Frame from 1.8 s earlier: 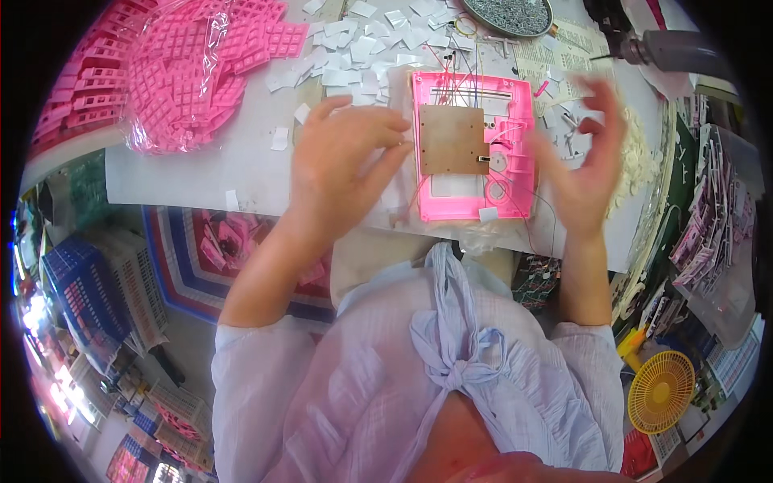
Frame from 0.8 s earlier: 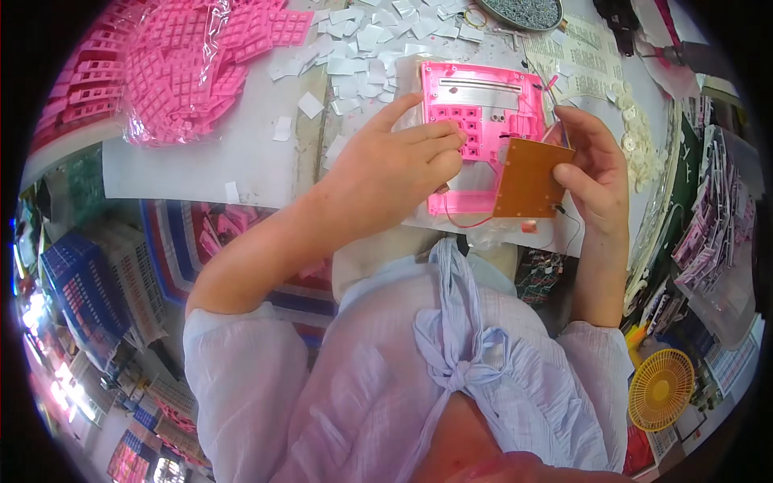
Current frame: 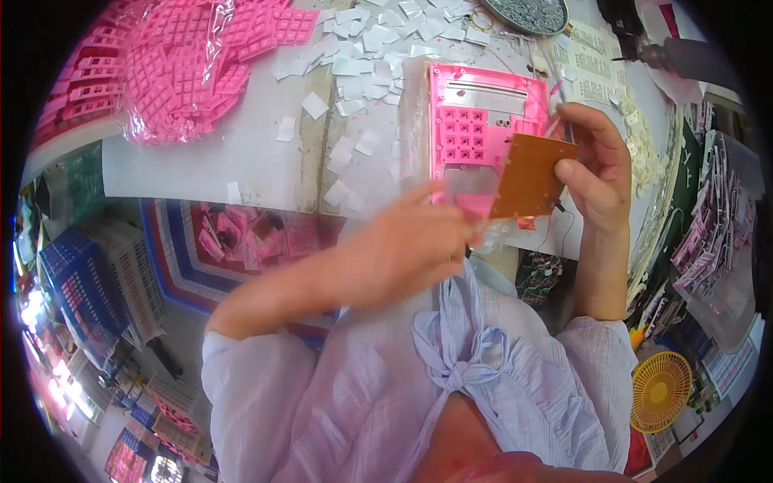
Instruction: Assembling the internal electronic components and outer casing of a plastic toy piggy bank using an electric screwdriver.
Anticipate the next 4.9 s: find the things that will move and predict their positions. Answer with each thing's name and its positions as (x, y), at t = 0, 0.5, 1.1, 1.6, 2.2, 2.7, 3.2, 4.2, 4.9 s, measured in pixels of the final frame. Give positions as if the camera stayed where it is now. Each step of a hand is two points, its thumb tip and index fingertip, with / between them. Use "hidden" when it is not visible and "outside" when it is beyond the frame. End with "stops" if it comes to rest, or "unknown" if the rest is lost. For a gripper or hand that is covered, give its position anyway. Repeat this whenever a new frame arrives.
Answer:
brown circuit board with wires: (531, 176) (474, 138) (471, 134) stops
gray electric screwdriver: (698, 60) hidden hidden hidden (658, 45) (656, 172) (651, 174) (641, 140) (703, 209)
left hand: (448, 257)/(453, 253) (419, 241)/(420, 242) (400, 243)/(402, 236) (445, 185)/(448, 178) (451, 162)/(456, 154) (455, 170)/(455, 163) (456, 173)/(454, 165) (457, 174)/(459, 168) (496, 164)/(496, 149)
right hand: (558, 168)/(556, 102) (499, 126)/(485, 81) (494, 123)/(475, 84) (500, 114)/(484, 59) unknown

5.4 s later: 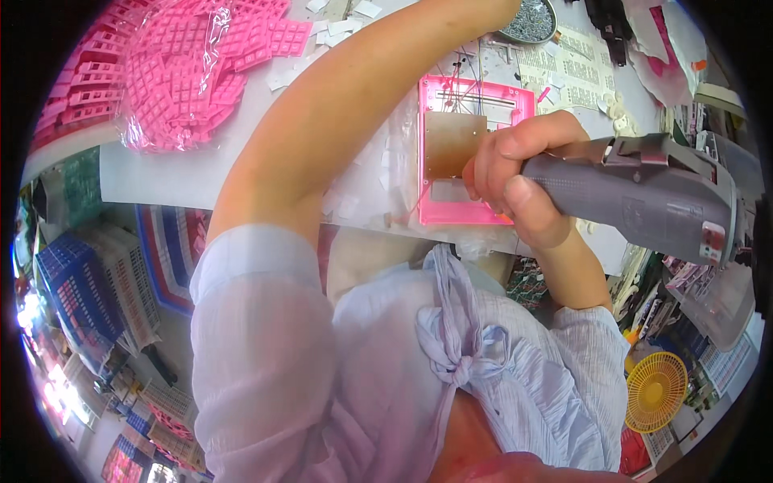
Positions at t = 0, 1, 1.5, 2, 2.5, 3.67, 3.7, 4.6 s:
gray electric screwdriver: (622, 193) (636, 177) (582, 105) (643, 66) hidden hidden hidden hidden
left hand: (489, 15)/(489, 6) (444, 170)/(440, 160) (404, 165)/(402, 148) (488, 193)/(494, 186) (454, 211)/(468, 200) (445, 216)/(458, 204) (447, 218)/(461, 205) (445, 172)/(459, 149)
right hand: (500, 183)/(507, 141) (547, 175)/(535, 104) (435, 108)/(445, 93) (576, 67)/(587, 23) (494, 188)/(478, 153) (496, 211)/(497, 192) (490, 216)/(491, 198) (458, 228)/(452, 206)

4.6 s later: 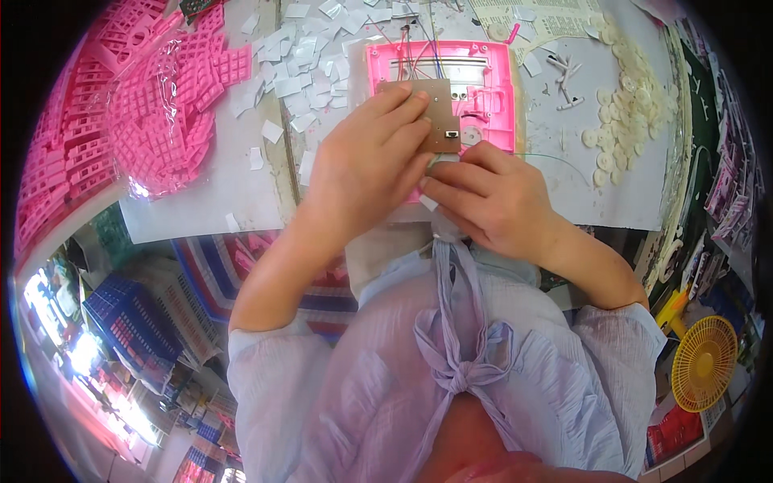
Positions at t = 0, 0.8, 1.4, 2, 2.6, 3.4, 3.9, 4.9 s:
left hand: (419, 149)/(424, 121) (414, 196)/(409, 179) (407, 168)/(408, 163) (414, 182)/(416, 168) (417, 175)/(412, 164) (410, 169)/(416, 158) (411, 180)/(411, 169) (410, 153)/(415, 150)
right hand: (449, 206)/(434, 184) (455, 190)/(431, 170) (434, 161)/(433, 153) (435, 166)/(443, 163) (433, 166)/(441, 163) (438, 168)/(442, 164) (440, 160)/(439, 151) (440, 177)/(437, 167)

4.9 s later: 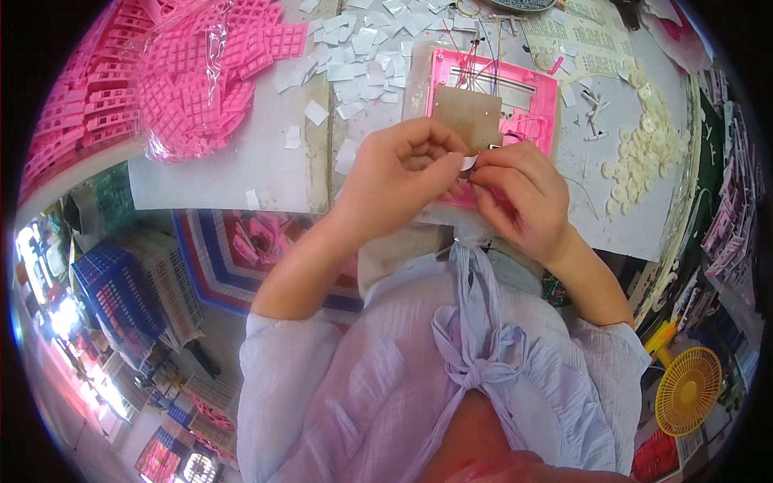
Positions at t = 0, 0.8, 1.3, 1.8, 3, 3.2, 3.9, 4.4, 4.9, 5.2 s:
left hand: (456, 158)/(460, 155) (456, 171)/(477, 155) (451, 174)/(477, 157) (356, 125)/(351, 89) (429, 166)/(435, 154) (452, 174)/(463, 166) (495, 208)/(506, 195) (484, 215)/(514, 204) (481, 222)/(520, 207) (471, 113)/(481, 100)
right hand: (477, 184)/(480, 174) (478, 200)/(478, 189) (466, 201)/(462, 183) (462, 203)/(450, 170) (474, 214)/(452, 173) (498, 211)/(478, 172) (531, 209)/(536, 199) (532, 207)/(530, 193) (550, 187)/(534, 165) (492, 77)/(495, 75)

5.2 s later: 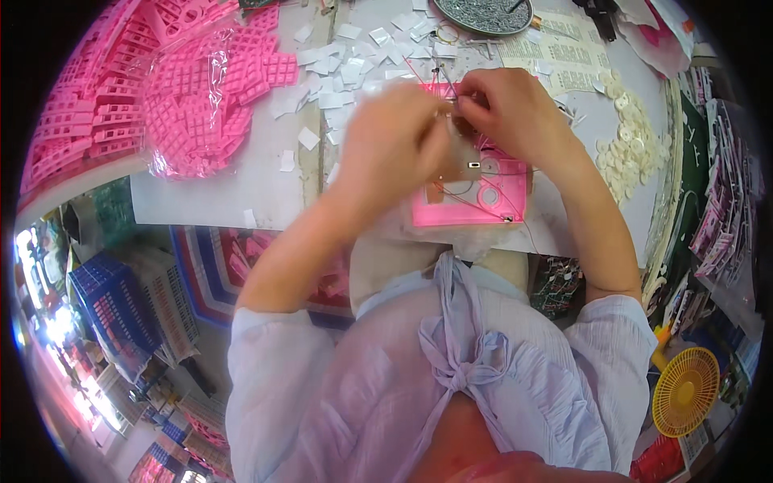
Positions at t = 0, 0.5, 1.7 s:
left hand: (446, 137)/(455, 124) (423, 105)/(413, 99) (463, 126)/(464, 115)
right hand: (465, 101)/(469, 98) (446, 113)/(457, 107) (459, 63)/(435, 52)

